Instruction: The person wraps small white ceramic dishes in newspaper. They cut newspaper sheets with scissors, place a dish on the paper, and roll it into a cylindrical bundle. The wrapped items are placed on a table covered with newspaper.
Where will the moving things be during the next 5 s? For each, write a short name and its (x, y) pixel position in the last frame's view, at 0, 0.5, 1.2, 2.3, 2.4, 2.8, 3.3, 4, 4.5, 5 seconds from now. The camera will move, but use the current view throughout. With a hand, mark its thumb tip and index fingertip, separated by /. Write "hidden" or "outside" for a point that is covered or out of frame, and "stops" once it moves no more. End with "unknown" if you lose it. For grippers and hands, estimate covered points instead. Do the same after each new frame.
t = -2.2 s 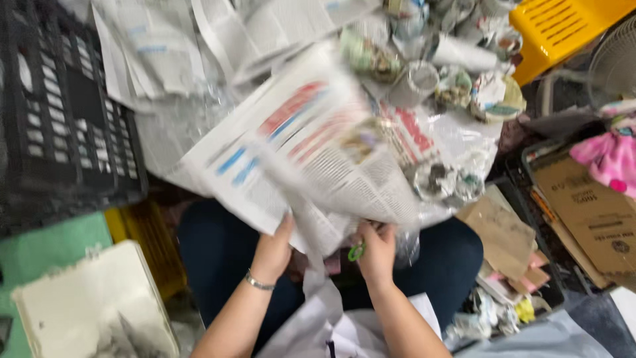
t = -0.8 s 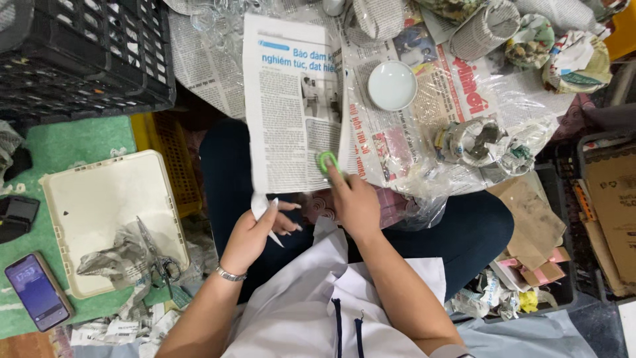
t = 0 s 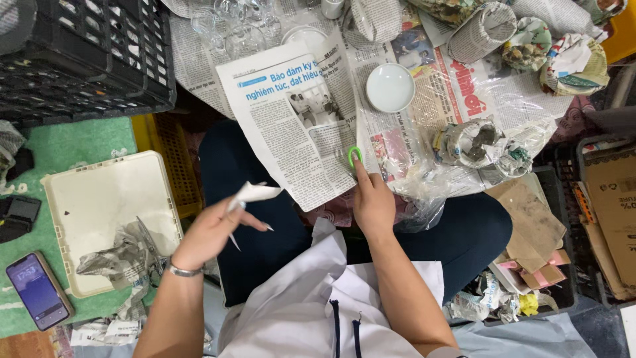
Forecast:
newspaper sheet with blue headline: (293, 119) (300, 161) (287, 169) (252, 157) (255, 163) (244, 166) (277, 160) (366, 163) (297, 174) (334, 187)
green-handled scissors: (356, 161) (376, 178) (338, 195) (333, 180) (350, 166) (329, 176) hidden hidden (393, 224) (442, 251)
roll of yellowish packing tape: hidden (256, 103) (256, 103) (256, 103) (256, 103) (256, 103) (256, 103) (256, 103) (256, 103) (270, 106)
narrow newspaper scrap: (250, 197) (74, 0) hidden hidden hidden hidden hidden hidden hidden hidden
left hand: (242, 205)/(258, 192) (41, 0)/(86, 5) (369, 84)/(323, 44) (225, 204)/(226, 192) (216, 201)/(217, 190) (209, 203)/(213, 190) (208, 200)/(213, 187) (342, 185)/(347, 161) (300, 161)/(294, 148) (308, 149)/(298, 139)
right hand: (359, 187)/(356, 160) (380, 204)/(377, 176) (350, 218)/(339, 194) (318, 227)/(338, 179) (322, 218)/(354, 164) (329, 211)/(331, 173) (382, 184)/(374, 188) (412, 174)/(390, 170) (398, 186)/(386, 180) (462, 210)/(447, 208)

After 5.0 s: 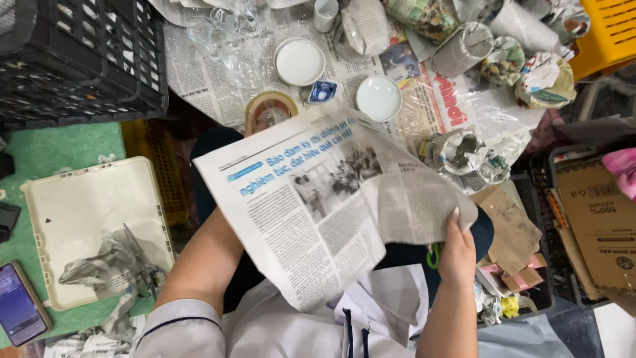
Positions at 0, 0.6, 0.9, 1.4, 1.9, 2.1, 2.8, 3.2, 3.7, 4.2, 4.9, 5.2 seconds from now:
newspaper sheet with blue headline: (328, 194) (335, 212) (337, 209) (337, 176) (316, 169) (313, 160) (314, 135) (318, 135) (367, 127) (265, 122) (239, 136) (248, 136)
green-handled scissors: (434, 256) (424, 267) (416, 260) (403, 248) (407, 196) (392, 208) (415, 250) (417, 261) (417, 265) (412, 269) (361, 283) (371, 235)
roll of yellowish packing tape: (271, 113) outside outside outside hidden hidden hidden hidden hidden hidden hidden hidden
left hand: (303, 156)/(294, 146) outside outside (239, 65)/(230, 63) (356, 248)/(360, 230) (345, 222)/(349, 213) (314, 184)/(322, 181) (322, 187)/(322, 177) (345, 191)/(353, 176) (258, 184)/(269, 170) (245, 195)/(257, 178) (258, 194)/(269, 179)
right hand: (453, 215)/(439, 213) (435, 233)/(421, 231) (433, 239)/(429, 234) (434, 214)/(421, 208) (396, 223)/(394, 214) (372, 240)/(385, 215) (391, 271)/(416, 241) (404, 283)/(429, 250) (413, 292)/(432, 263) (421, 293)/(432, 267) (363, 287)/(357, 264) (356, 242)/(364, 228)

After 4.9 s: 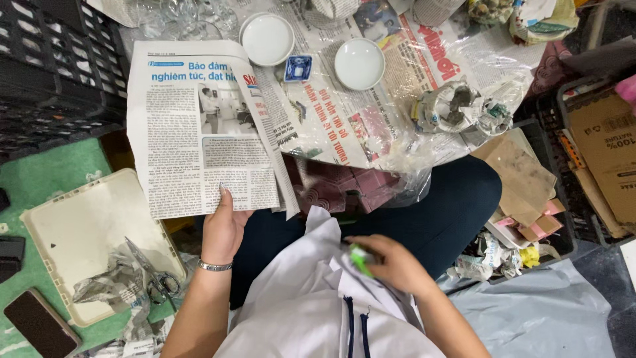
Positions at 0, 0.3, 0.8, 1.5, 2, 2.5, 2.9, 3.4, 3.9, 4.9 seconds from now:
newspaper sheet with blue headline: (209, 129) (219, 128) (234, 127) (311, 97) (315, 113) (301, 114) (285, 114) (280, 116) (273, 118) (269, 120)
green-handled scissors: (358, 261) (362, 212) (314, 182) (489, 183) (436, 149) (358, 231) (334, 220) (330, 204) (328, 207) (323, 195)
left hand: (225, 189)/(236, 171) (238, 186)/(249, 169) (237, 191)/(246, 172) (283, 177)/(291, 166) (291, 171)/(305, 174) (294, 169)/(308, 169) (292, 170)/(305, 166) (300, 174)/(307, 175) (307, 177)/(309, 189) (307, 183)/(309, 179)
right hand: (360, 265)/(351, 243) (346, 221)/(354, 206) (310, 183)/(322, 171) (458, 167)/(490, 171) (423, 163)/(441, 150) (356, 230)/(367, 208) (329, 227)/(320, 220) (327, 210)/(319, 206) (324, 212)/(315, 207) (317, 197)/(317, 210)

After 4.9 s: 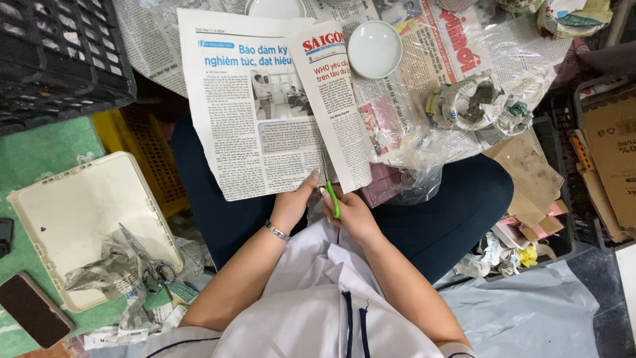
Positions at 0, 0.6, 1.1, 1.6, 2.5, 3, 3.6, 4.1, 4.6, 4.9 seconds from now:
newspaper sheet with blue headline: (276, 107) (276, 112) (273, 115) (287, 116) (289, 140) (262, 182) (288, 104) (462, 60) (189, 132) (285, 130)
green-handled scissors: (331, 191) (330, 176) (328, 169) (332, 161) (330, 185) (313, 199) (383, 157) (436, 192) (389, 197) (374, 252)
left hand: (315, 178)/(317, 172) (312, 184)/(314, 175) (311, 189)/(313, 186) (313, 198)/(319, 199) (252, 219)/(247, 198) (198, 202)/(199, 192) (245, 137)/(242, 121) (330, 105)/(333, 89) (282, 145)/(278, 134) (278, 142)/(264, 142)
right hand: (324, 193)/(324, 206) (324, 178)/(321, 184) (322, 169)/(321, 180) (327, 169)/(320, 162) (332, 198)/(337, 174) (318, 209)/(311, 204) (374, 167)/(391, 133) (423, 188)/(464, 157) (363, 207)/(388, 174) (330, 245)/(379, 225)

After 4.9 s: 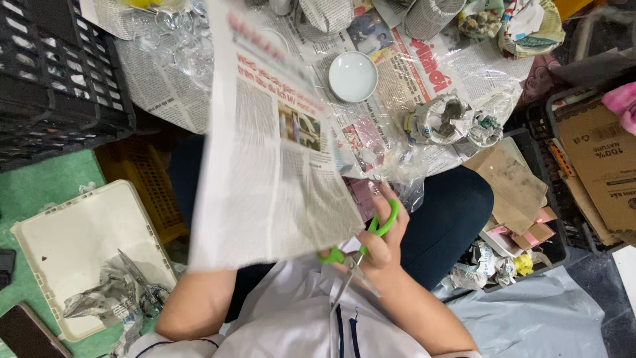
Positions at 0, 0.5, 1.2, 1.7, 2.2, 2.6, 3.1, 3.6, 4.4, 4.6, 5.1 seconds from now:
newspaper sheet with blue headline: (273, 149) (317, 127) (298, 178) (196, 226) (146, 252) (284, 194) (296, 222) (310, 212) (305, 116) (336, 149) (320, 128)
green-handled scissors: (358, 254) (348, 214) (437, 189) (515, 198) (459, 121) (366, 96) (340, 89) (348, 89) stops
small white ceramic dish: (353, 77) (353, 77) (353, 77) (353, 77) (353, 77) hidden hidden hidden (298, 159) (249, 253) (321, 157)
newspaper piece with red masthead: hidden hidden hidden (446, 167) (410, 84) (320, 74) (323, 84) (326, 54) stops
left hand: (267, 160)/(254, 161) (295, 193)/(298, 182) (207, 167)/(215, 166) (137, 179)/(143, 180) (179, 160)/(180, 154) (311, 163)/(317, 158) (317, 185)/(316, 182) (314, 180)/(312, 177) (312, 136)/(307, 134) (315, 129)/(318, 108) (300, 120)/(283, 100)
right hand: (318, 251)/(360, 228) (322, 225)/(345, 188) (417, 197)/(440, 180) (498, 197)/(526, 187) (447, 117)/(478, 100) (372, 128)/(386, 99) (357, 144)/(352, 127) (382, 72)/(392, 52) (325, 147)/(327, 145) (270, 215)/(267, 212) (340, 155)/(342, 155)

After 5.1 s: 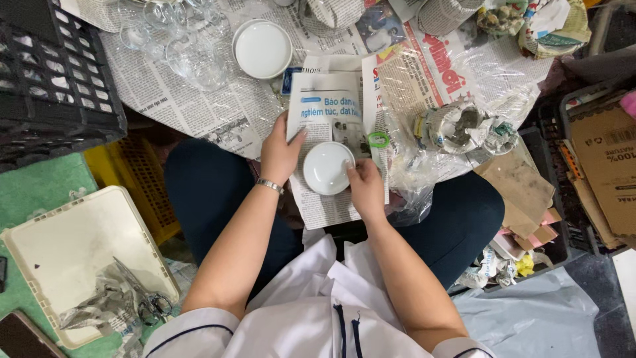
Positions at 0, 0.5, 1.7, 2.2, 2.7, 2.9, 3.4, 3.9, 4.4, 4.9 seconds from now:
newspaper sheet with blue headline: (328, 139) (338, 152) (334, 133) (334, 136) (338, 136) (340, 136) (335, 137) (334, 136) (328, 137) (331, 141)
small white ceramic dish: (328, 168) (334, 162) (335, 155) (334, 157) (334, 155) (334, 156) (331, 159) (331, 162) stops
left hand: (306, 131)/(288, 108) (328, 193)/(332, 158) (311, 176)/(335, 153) (327, 217)/(330, 184) (323, 208)/(315, 205) (315, 207)/(308, 209) (326, 195)/(328, 173) (324, 193)/(329, 174) stops
right hand: (348, 167)/(350, 166) (370, 185)/(385, 184) (343, 208)/(334, 182) (351, 196)/(336, 180) (344, 190)/(328, 173) (345, 189)/(329, 172) (353, 192)/(342, 171) (358, 165)/(359, 176) (349, 176)/(349, 152) (350, 198)/(337, 170)

